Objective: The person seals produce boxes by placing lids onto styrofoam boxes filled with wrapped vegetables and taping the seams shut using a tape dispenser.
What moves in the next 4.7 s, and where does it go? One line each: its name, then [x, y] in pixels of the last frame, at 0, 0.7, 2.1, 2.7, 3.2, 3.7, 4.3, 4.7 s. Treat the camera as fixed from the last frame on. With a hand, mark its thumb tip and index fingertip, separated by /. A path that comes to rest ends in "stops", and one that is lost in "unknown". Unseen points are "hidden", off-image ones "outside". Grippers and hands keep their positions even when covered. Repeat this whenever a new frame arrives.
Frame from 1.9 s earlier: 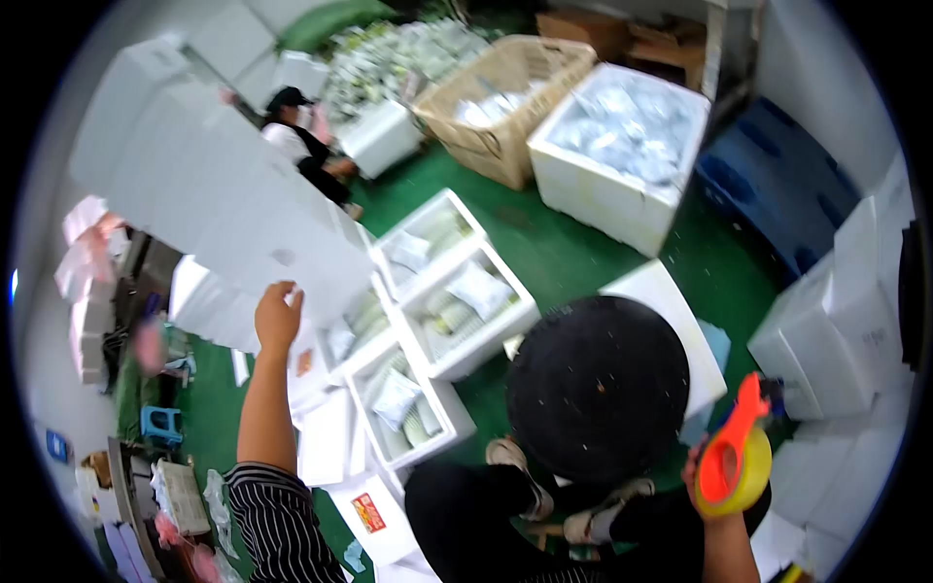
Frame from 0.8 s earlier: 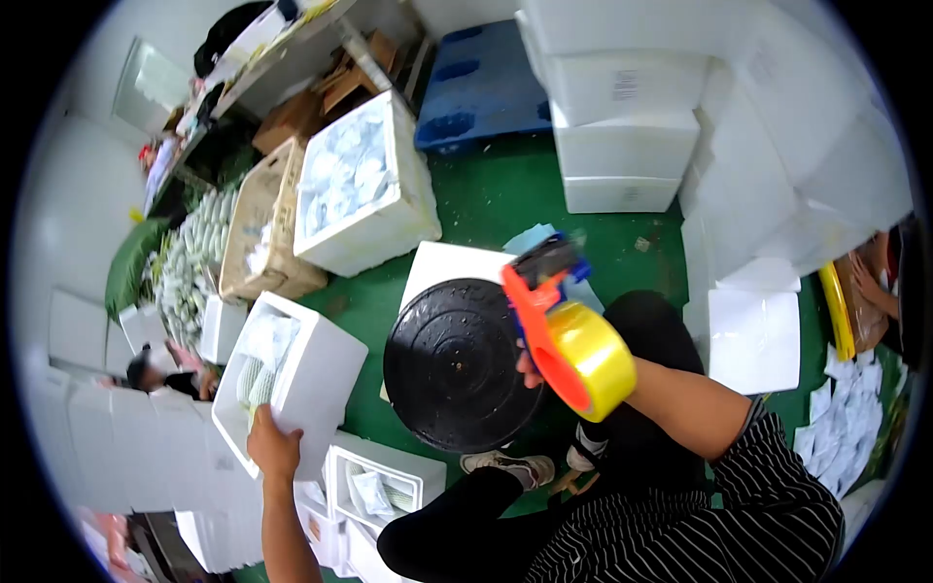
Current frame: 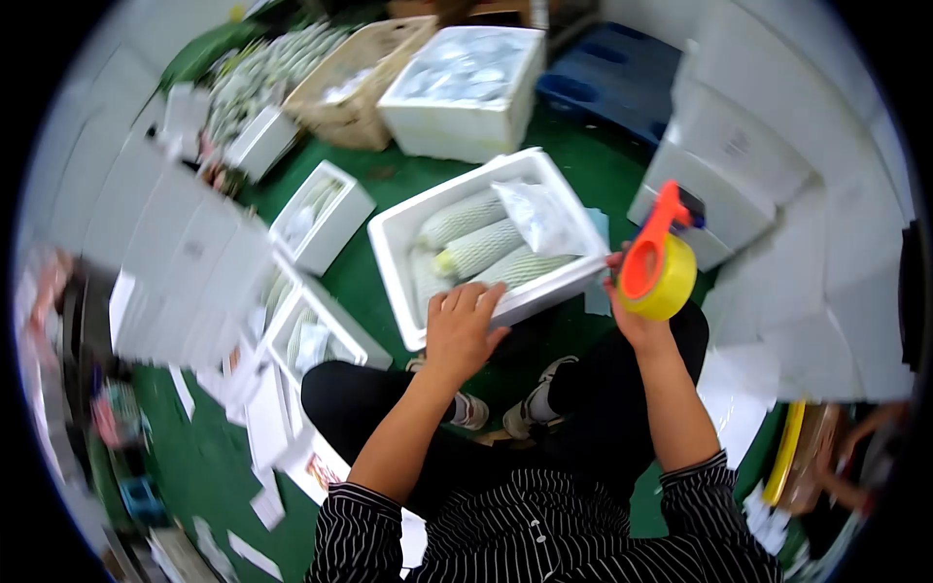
orange and blue tape dispenser with yellow tape: [657, 259] hidden [498, 208] [487, 249] [490, 264] [463, 268] [436, 271] [414, 286]
white foam box of wrapped vegetables: [488, 245] [505, 270] [366, 244] [366, 244] [366, 244] [366, 244] [366, 244] [362, 257]
white foam lid with red label: [321, 474] [321, 474] [321, 474] [324, 471] [327, 473] [313, 397] [308, 249] [304, 234]
left hand: [503, 325]/[501, 289] [424, 319]/[428, 322] [524, 399]/[522, 413] [314, 473]/[302, 474] [374, 486]/[353, 471] unknown
right hand: [647, 259]/[630, 249] [565, 222]/[556, 225] [499, 219]/[494, 218] [474, 257]/[458, 241] [472, 274]/[456, 257] unknown

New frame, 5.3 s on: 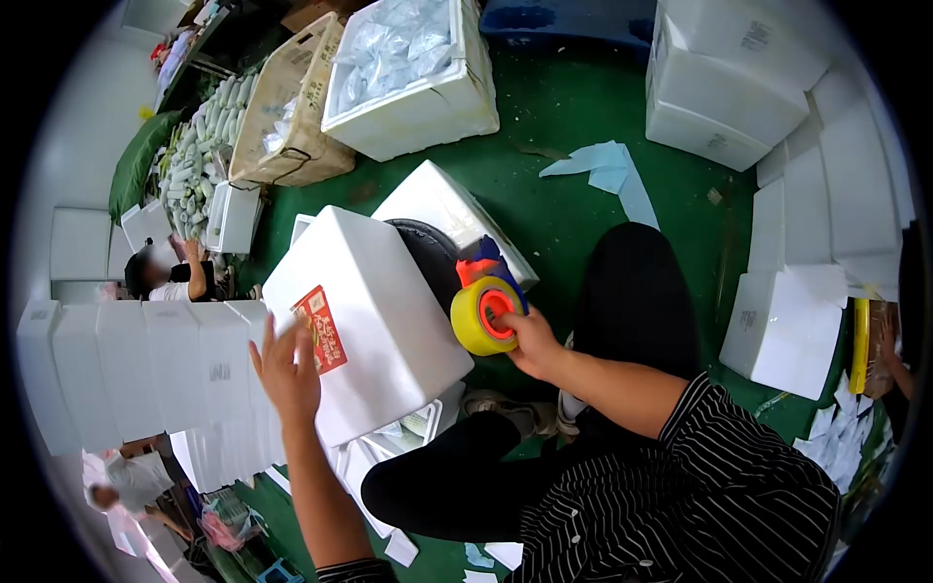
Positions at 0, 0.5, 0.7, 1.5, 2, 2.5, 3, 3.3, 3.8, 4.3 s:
orange and blue tape dispenser with yellow tape: [487, 303] [384, 215] [390, 237] [563, 418] [534, 446] [508, 459] [490, 452] [371, 193] [431, 183] [449, 246]
white foam box of wrapped vegetables: [397, 321] [398, 315] [399, 322] [429, 318] [428, 300] [429, 305] [411, 318] [367, 302] [354, 294] [356, 322]
white foam lid with red label: [321, 329] [318, 306] [324, 309] [360, 296] [342, 299] [339, 307] [320, 305] [337, 296] [398, 363] [276, 399]
round black turntable: [430, 255] [430, 255] [430, 255] [472, 328] [453, 296] [450, 309] [469, 305] stops
left hand: [348, 348]/[323, 312] [380, 342]/[346, 297] [380, 345]/[347, 296] [347, 185]/[347, 168] [388, 287]/[372, 261] [388, 320]/[379, 282] [335, 359]/[303, 366] [278, 356]/[305, 325] [313, 404]/[318, 384] [311, 365]/[312, 297]
right hand: [497, 321]/[491, 296] [401, 213]/[392, 177] [404, 242]/[389, 205] [583, 433]/[577, 381] [559, 455]/[539, 411] [531, 465]/[502, 427] [491, 429]/[455, 403] [389, 188]/[377, 191] [404, 200]/[385, 205] [464, 262]/[455, 218]

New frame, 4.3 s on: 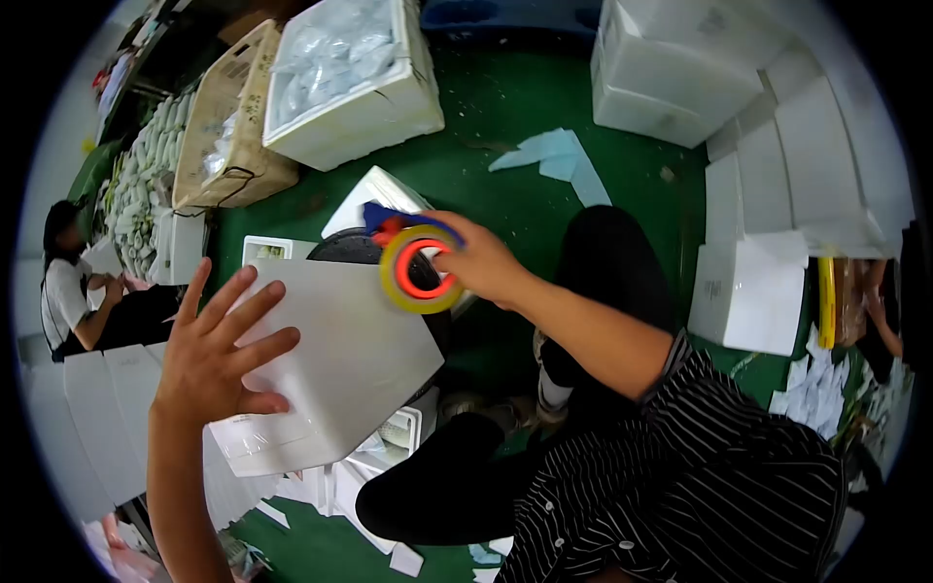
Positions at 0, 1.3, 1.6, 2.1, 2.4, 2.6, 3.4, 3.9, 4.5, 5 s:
orange and blue tape dispenser with yellow tape: [417, 259] [377, 208] [301, 156] [377, 225] [460, 320] [536, 372] [465, 446] [516, 316] [727, 226] [717, 288]
white foam box of wrapped vegetables: [335, 357] [290, 289] [356, 297] [318, 323] [321, 329] [339, 323] [330, 323] [327, 316] [503, 259] [687, 155]
white foam lid with red label: [270, 455] hidden [275, 368] hidden hidden hidden hidden [373, 389] [402, 224] [682, 203]
round black turntable: [357, 251] [357, 251] [357, 251] [357, 251] [357, 251] [413, 325] [407, 389] [370, 321] stops
left hand: [298, 412]/[284, 338] [245, 374]/[248, 356] [235, 386]/[231, 355] [324, 373]/[306, 295] [324, 356]/[296, 288] [282, 305]/[248, 278] [336, 319]/[309, 293] [235, 363]/[231, 379] [282, 418]/[284, 347] [444, 294]/[438, 274]
right hand: [435, 274]/[418, 228] [389, 223]/[360, 228] [327, 222]/[311, 225] [391, 232]/[375, 200] [474, 311]/[435, 285] [554, 377]/[528, 335] [484, 437]/[451, 412] [525, 339]/[493, 327] [702, 237]/[665, 225] [706, 286]/[703, 275]

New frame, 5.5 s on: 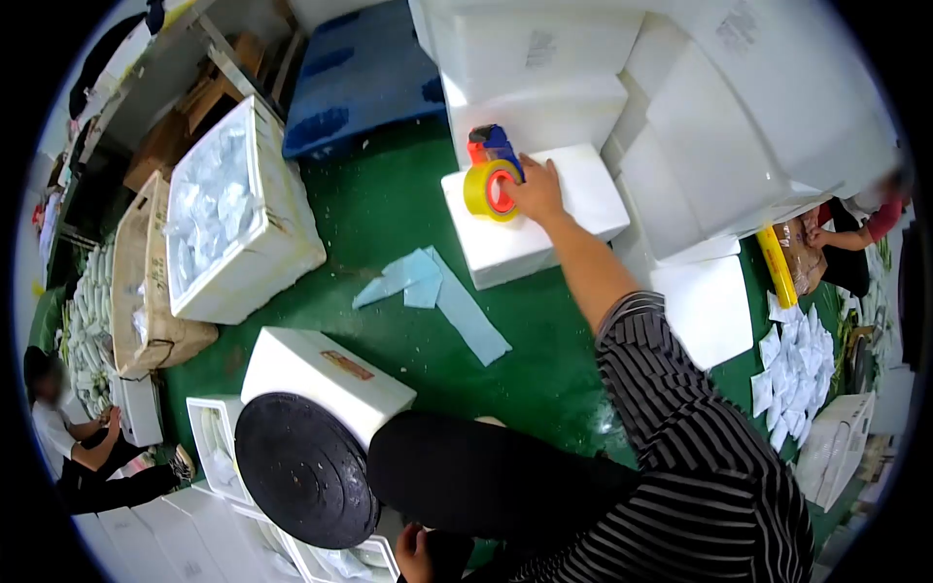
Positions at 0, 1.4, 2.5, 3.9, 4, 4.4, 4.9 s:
orange and blue tape dispenser with yellow tape: [493, 178] hidden [616, 353] [452, 500] [424, 496] [306, 435] [335, 455]
white foam box of wrapped vegetables: [536, 216] [553, 254] stops
white foam box of wrapped vegetables: [138, 408] [138, 408] [270, 488] [302, 474] stops
white foam lid with red label: hidden outside hidden outside [240, 509] [238, 511] [233, 494]
left hand: [414, 530]/[412, 525] [250, 535]/[233, 540] [336, 557]/[306, 558] outside outside outside/[292, 580] [270, 553]/[239, 530]
right hand: [501, 185]/[510, 161] [540, 375]/[540, 375] [606, 366]/[590, 353] [439, 516]/[413, 515] [412, 512]/[389, 507] [304, 450]/[295, 453] [329, 473]/[317, 469]

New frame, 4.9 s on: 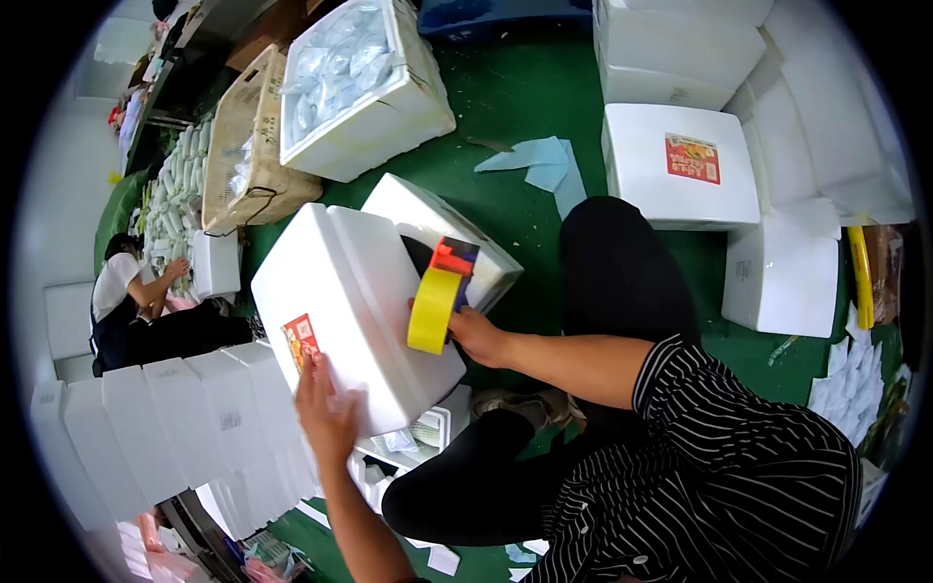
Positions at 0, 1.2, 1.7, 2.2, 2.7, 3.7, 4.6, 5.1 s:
orange and blue tape dispenser with yellow tape: [440, 296] [435, 254] [375, 227] [528, 411] [525, 378] [521, 390] [558, 423] [350, 214]
white foam box of wrapped vegetables: [391, 313] [399, 317] [394, 324] [393, 320] [405, 322] [411, 332] [391, 305] [313, 352]
white foam lid with red label: [309, 332] [310, 317] [306, 321] [308, 328] [316, 339] [318, 347] [328, 342] [351, 333]
round black turntable: [415, 255] [415, 255] [415, 255] [437, 273] [437, 254] [432, 267] [391, 295] [391, 295]
left hand: [334, 392]/[309, 361] [360, 316]/[334, 280] [370, 323]/[336, 280] [336, 280]/[307, 269] [392, 368]/[371, 326] [406, 387]/[367, 345] [344, 423]/[329, 428] [273, 451]/[281, 404]
right hand: [430, 312]/[415, 309] [445, 264]/[449, 230] [380, 220]/[359, 195] [548, 406]/[504, 372] [550, 383]/[516, 336] [545, 392]/[512, 346] [554, 410]/[500, 392] [331, 233]/[318, 241]

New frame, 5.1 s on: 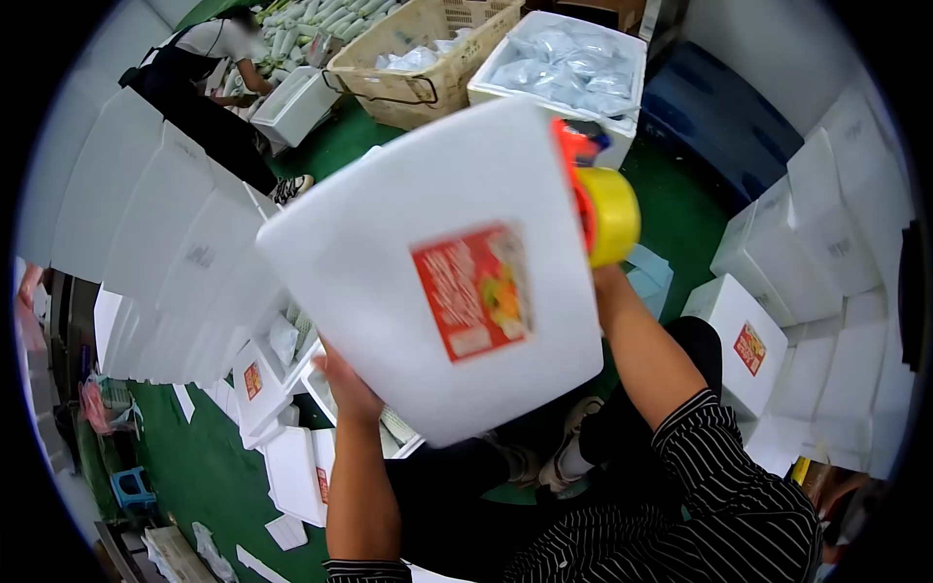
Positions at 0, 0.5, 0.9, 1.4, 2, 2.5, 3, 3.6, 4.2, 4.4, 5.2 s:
orange and blue tape dispenser with yellow tape: [598, 201] [622, 259] [620, 296] [640, 477] [510, 494] [570, 166] [603, 273] [621, 419] [610, 490] [584, 521] [512, 458]
white foam box of wrapped vegetables: [452, 277] [471, 263] [677, 322] [457, 253] [486, 313] [450, 293] [510, 261] [533, 281] [470, 303] [503, 301] [465, 312]
white foam lid with red label: [455, 284] [435, 375] [462, 364] [499, 348] [548, 326] [324, 310] hidden hidden hidden [528, 393] [499, 403]
round black turntable: [602, 295] [602, 295] [535, 317] [489, 331] [525, 302] [525, 302] [525, 302] [525, 302] [495, 363] [482, 388] [469, 413]
left hand: [303, 348]/[345, 297] [276, 295]/[299, 273] [593, 337]/[612, 235] [315, 185]/[303, 163] [343, 412]/[318, 352] [304, 296]/[359, 256] [466, 286]/[465, 211] [557, 309]/[554, 234] [353, 287]/[348, 254] [458, 364]/[434, 312] [394, 320]/[362, 314]
right hand: [563, 196]/[540, 188] [629, 273]/[621, 247] [640, 321]/[623, 271] [656, 486]/[648, 437] [520, 479]/[485, 448] [526, 201]/[511, 183] [611, 284]/[612, 251] [629, 409]/[598, 372] [621, 504]/[625, 456] [599, 518]/[589, 475] [535, 452]/[492, 407]

